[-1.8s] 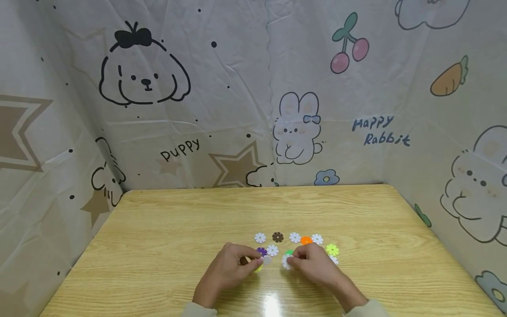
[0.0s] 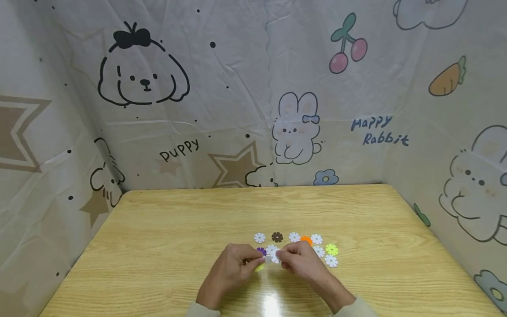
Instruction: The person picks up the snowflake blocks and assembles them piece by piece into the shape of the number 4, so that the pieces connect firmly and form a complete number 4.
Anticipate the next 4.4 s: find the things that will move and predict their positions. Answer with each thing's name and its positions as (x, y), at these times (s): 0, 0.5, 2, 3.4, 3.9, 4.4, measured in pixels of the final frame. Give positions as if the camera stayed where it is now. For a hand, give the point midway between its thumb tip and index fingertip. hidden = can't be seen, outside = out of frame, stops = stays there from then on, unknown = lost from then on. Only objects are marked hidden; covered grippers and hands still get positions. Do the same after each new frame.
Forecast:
multicolored snowflake block chain: (261, 263) (259, 261) (247, 253) (248, 253) (248, 255) (248, 259)
white snowflake block: (276, 256) (271, 254) (259, 249) stops
left hand: (264, 257) (263, 255) (248, 250) (249, 251) stops
right hand: (277, 255) (274, 255) (269, 247) (273, 249) (277, 254) (279, 251)

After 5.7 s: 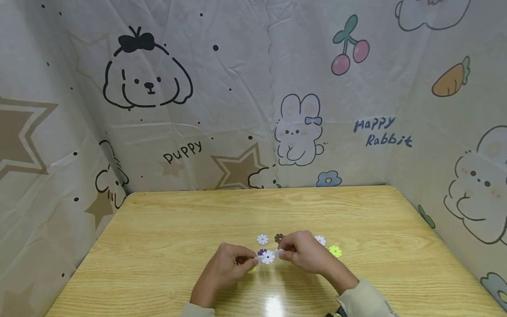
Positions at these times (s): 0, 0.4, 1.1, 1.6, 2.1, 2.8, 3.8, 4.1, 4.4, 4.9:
white snowflake block: (268, 256) (267, 258) (266, 259) (265, 260) (264, 259) (264, 259) (267, 248) (268, 246) (268, 243) (271, 239)
white snowflake block: (278, 253) (277, 253) (276, 254) (274, 255) (273, 255) (272, 256) (276, 242) (276, 238) (276, 235) (275, 233)
left hand: (258, 257) (258, 257) (258, 257) (257, 257) (256, 257) (255, 257) (258, 251) (259, 249) (260, 249) (262, 247)
right hand: (278, 252) (276, 253) (275, 253) (274, 254) (273, 254) (271, 255) (275, 244) (272, 250) (267, 252) (268, 250)

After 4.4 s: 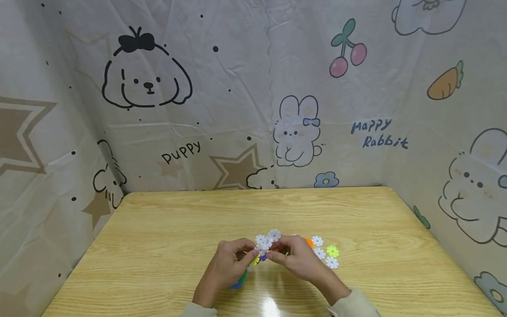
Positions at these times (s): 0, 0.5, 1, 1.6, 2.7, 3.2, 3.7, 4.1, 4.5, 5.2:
multicolored snowflake block chain: (255, 262) (258, 260) (267, 251) (267, 249) (250, 249) (239, 242) (235, 241) stops
white snowflake block: (267, 243) (269, 239) (274, 233) (270, 230) (244, 233) (230, 227) (226, 226) stops
white snowflake block: (274, 235) (273, 232) (277, 226) (272, 222) (241, 226) (226, 220) (222, 218) stops
left hand: (259, 249) (261, 247) (262, 252) (264, 268) (258, 264) (248, 260) (244, 258) stops
right hand: (266, 251) (266, 249) (273, 240) (270, 238) (258, 239) (260, 241) (258, 248) (261, 255) stops

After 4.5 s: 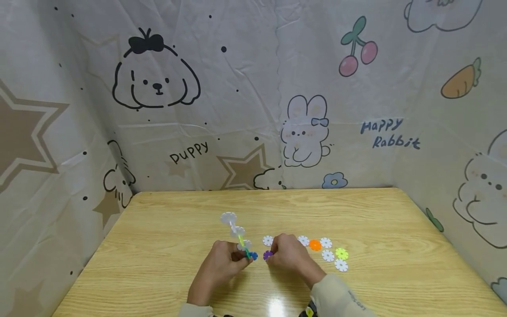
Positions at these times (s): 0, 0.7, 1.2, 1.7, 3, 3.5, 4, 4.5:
multicolored snowflake block chain: (242, 240) (243, 240) (245, 240) (250, 242) (258, 245) (256, 246) (254, 243) (252, 241)
white snowflake block: (233, 225) (235, 224) (238, 225) (243, 226) (254, 231) (251, 232) (248, 226) (246, 224)
white snowflake block: (229, 217) (231, 217) (234, 218) (239, 219) (253, 225) (249, 225) (245, 218) (243, 216)
right hand: (268, 256) (271, 256) (275, 254) (274, 248) (268, 251) (268, 253) (265, 249) (278, 246)

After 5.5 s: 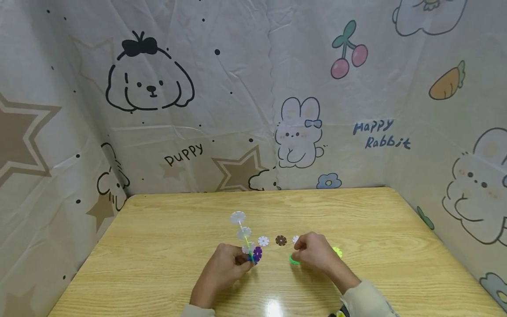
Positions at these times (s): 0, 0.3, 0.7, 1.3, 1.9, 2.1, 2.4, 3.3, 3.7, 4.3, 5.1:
multicolored snowflake block chain: (247, 241) (247, 242) (247, 242) (247, 242) (250, 243) (251, 243) (252, 244) (252, 245) (253, 245) (252, 241) (247, 253)
white snowflake block: (241, 225) (241, 226) (241, 227) (242, 226) (244, 227) (245, 226) (246, 227) (247, 228) (250, 227) (246, 222) (240, 237)
white snowflake block: (238, 217) (238, 218) (237, 219) (238, 219) (241, 219) (242, 218) (243, 219) (245, 220) (247, 219) (243, 214) (238, 230)
green snowflake block: (295, 259) (294, 258) (295, 258) (294, 257) (282, 249) (280, 247) (274, 245) (268, 248) (267, 249) (267, 249) (262, 253)
right hand: (292, 251) (294, 254) (294, 258) (295, 258) (282, 249) (279, 248) (273, 246) (268, 248) (267, 248) (266, 248) (262, 253)

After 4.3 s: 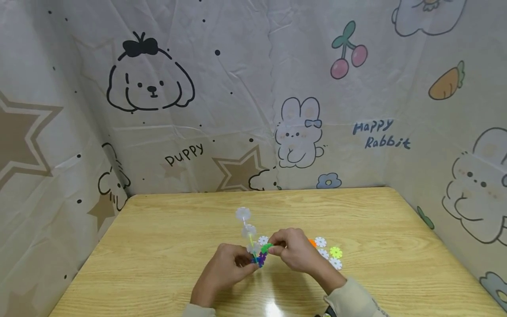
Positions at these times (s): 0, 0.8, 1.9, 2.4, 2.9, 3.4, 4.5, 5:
multicolored snowflake block chain: (252, 240) (247, 252) (242, 254) stops
white snowflake block: (246, 222) (241, 236) (238, 243) stops
white snowflake block: (243, 214) (238, 229) (236, 239) (233, 235) (232, 235) (231, 235) (234, 235) (237, 235)
purple snowflake block: (261, 259) (257, 263) (253, 261) (248, 260) stops
green snowflake block: (267, 248) (262, 253) (258, 250) (253, 249) stops
left hand: (257, 262) (256, 253) (251, 253) (246, 252) stops
right hand: (266, 248) (262, 253) (262, 249) (268, 239) (264, 235) (262, 236) (266, 243) (269, 240)

